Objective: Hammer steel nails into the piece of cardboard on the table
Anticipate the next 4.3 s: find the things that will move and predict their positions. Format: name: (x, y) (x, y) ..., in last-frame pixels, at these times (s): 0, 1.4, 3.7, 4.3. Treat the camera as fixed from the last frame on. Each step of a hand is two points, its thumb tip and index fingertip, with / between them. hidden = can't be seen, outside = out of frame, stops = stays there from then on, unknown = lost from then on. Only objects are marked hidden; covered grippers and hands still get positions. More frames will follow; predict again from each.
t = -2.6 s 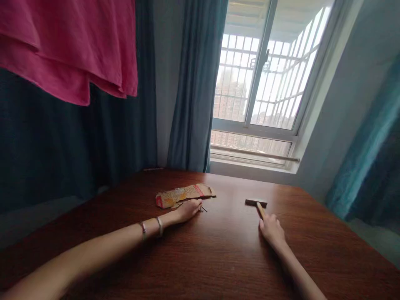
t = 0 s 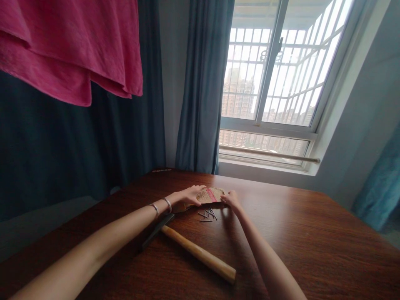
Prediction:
torn piece of printed cardboard: (200, 198) (202, 200) (260, 225) (259, 228)
left hand: (199, 205)/(208, 188) (204, 200)/(198, 196) (252, 221)/(251, 214) (250, 233)/(251, 212)
right hand: (222, 196)/(224, 194) (215, 197)/(218, 193) (271, 220)/(283, 219) (265, 227)/(263, 222)

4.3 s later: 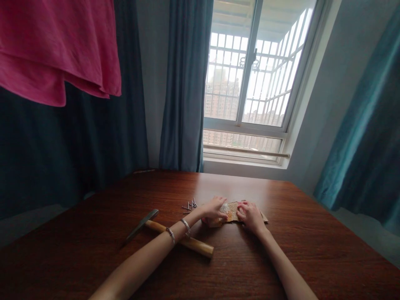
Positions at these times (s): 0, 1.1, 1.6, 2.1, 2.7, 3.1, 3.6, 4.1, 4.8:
wooden-handled hammer: (169, 233) (171, 236) (158, 207) (165, 201) (175, 193) stops
steel nail: hidden hidden hidden hidden hidden hidden (216, 198) (225, 203) (224, 206)
left hand: (227, 218)/(228, 201) (184, 201)/(185, 202) (179, 186)/(180, 186) (174, 188)/(177, 189) (189, 202)/(191, 205) (189, 201)/(188, 206) (216, 202)/(216, 202) (226, 205)/(226, 207) (224, 207)/(225, 209)
right hand: (239, 212)/(238, 208) (182, 245)/(185, 240) (161, 216)/(162, 207) unknown

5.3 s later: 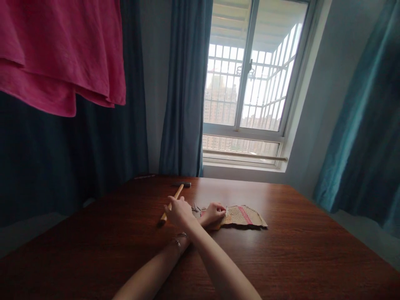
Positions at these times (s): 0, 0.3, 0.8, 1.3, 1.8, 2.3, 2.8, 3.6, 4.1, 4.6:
wooden-handled hammer: (175, 197) (174, 200) (182, 195) (225, 203) (244, 221) (248, 224) stops
right hand: (167, 206)/(172, 198) (160, 213)/(169, 206) (179, 202)/(181, 200) (238, 222)/(236, 218) (255, 237)/(257, 245) (256, 228)/(252, 238) stops

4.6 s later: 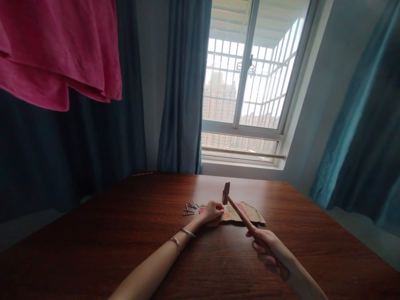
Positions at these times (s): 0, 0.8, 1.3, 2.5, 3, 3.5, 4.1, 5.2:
wooden-handled hammer: (246, 221) (248, 215) (245, 216) (240, 213) (241, 216) (252, 218) (263, 219) (263, 219)
left hand: (222, 211)/(223, 212) (220, 208)/(221, 208) (221, 206)/(222, 206) (220, 207)/(221, 208) (220, 207)/(222, 208) (221, 206)/(222, 202) (202, 195)/(203, 195) unknown
right hand: (252, 226)/(248, 234) (252, 219)/(248, 226) (248, 217)/(243, 221) (245, 219)/(241, 211) (247, 222)/(243, 213) unknown

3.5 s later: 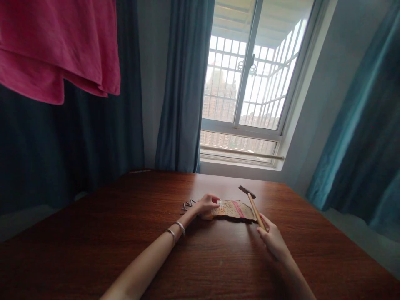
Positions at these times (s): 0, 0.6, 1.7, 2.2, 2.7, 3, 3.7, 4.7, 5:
wooden-handled hammer: (250, 218) (261, 220) (260, 219) (261, 220) (263, 226) stops
steel nail: hidden hidden hidden (198, 188) (221, 196) (221, 198) (222, 203) stops
left hand: (219, 206)/(220, 202) (200, 195)/(201, 194) unknown

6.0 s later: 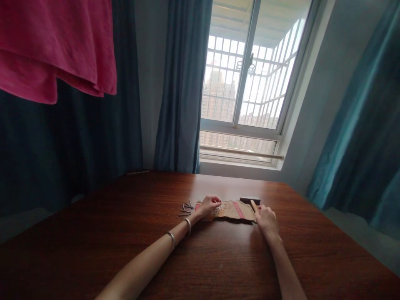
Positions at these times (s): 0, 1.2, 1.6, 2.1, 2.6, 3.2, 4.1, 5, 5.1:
wooden-handled hammer: (262, 222) (251, 215) (242, 217) (241, 217) (241, 217) (241, 217) (238, 219) (263, 220) (263, 220)
right hand: (257, 212)/(257, 209) (253, 220)/(249, 210) (243, 221)/(240, 210) (242, 220)/(239, 210) (242, 223)/(239, 210) (242, 222)/(239, 210) (240, 223)/(238, 211) (264, 226)/(263, 221) (266, 228)/(264, 222)

